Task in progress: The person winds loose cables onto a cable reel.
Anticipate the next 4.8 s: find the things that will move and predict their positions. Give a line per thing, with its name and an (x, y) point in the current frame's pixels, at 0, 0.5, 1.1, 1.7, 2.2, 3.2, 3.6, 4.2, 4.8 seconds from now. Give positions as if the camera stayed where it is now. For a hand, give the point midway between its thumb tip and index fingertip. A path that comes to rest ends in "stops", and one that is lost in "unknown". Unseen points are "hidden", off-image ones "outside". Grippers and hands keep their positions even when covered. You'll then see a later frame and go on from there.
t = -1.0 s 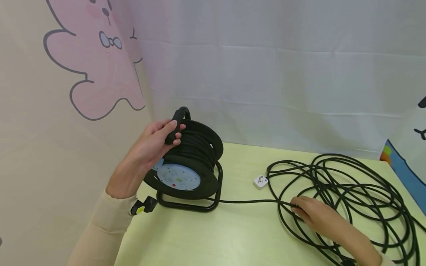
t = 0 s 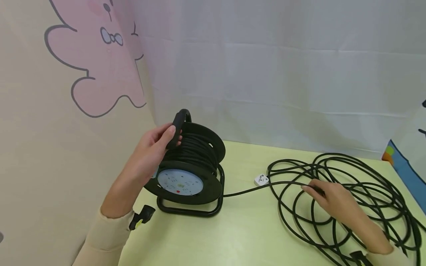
left hand: (174, 125) (150, 141) (147, 173) (158, 170) (167, 169) (197, 175) (217, 186) (216, 201) (198, 204)
right hand: (304, 192) (303, 193) (304, 194) (302, 195) (298, 198) (298, 197) (302, 197) (305, 196) (312, 200)

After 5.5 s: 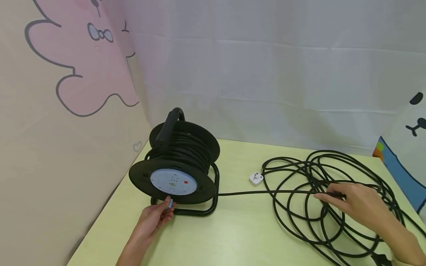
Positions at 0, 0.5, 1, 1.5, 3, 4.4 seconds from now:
left hand: (172, 202) (152, 193) (140, 183) (141, 174) (215, 190) (197, 206)
right hand: (320, 199) (327, 198) (330, 197) (327, 195) (271, 203) (320, 204)

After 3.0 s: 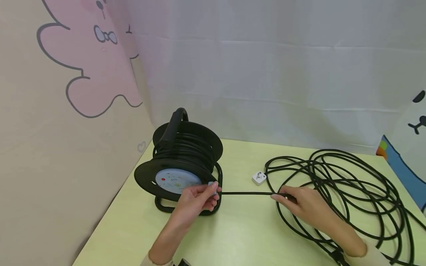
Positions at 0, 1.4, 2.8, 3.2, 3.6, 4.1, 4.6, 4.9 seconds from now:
left hand: (219, 189) (201, 205) (166, 200) (151, 189) (144, 182) (148, 173) (164, 171) (178, 171)
right hand: (275, 201) (324, 202) (321, 211) (321, 206) (318, 202) (314, 196) (308, 192) (298, 191)

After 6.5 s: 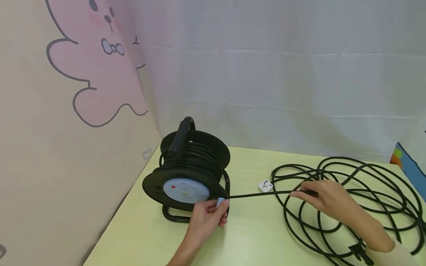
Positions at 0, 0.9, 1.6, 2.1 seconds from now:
left hand: (228, 206) (202, 215) (174, 209) (156, 195)
right hand: (295, 197) (319, 194) (340, 186) (341, 183)

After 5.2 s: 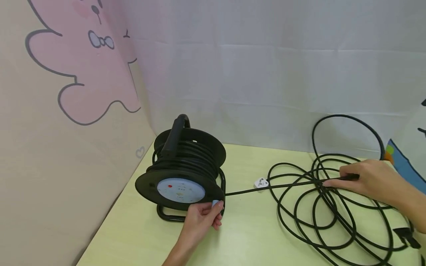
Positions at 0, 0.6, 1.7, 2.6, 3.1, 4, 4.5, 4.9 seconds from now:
left hand: (223, 208) (206, 215) (160, 204) (147, 186) (157, 180) (187, 182) (215, 192) (221, 208)
right hand: (336, 187) (361, 182) (360, 183) (336, 183) (315, 180) (287, 171) (270, 173) (277, 174)

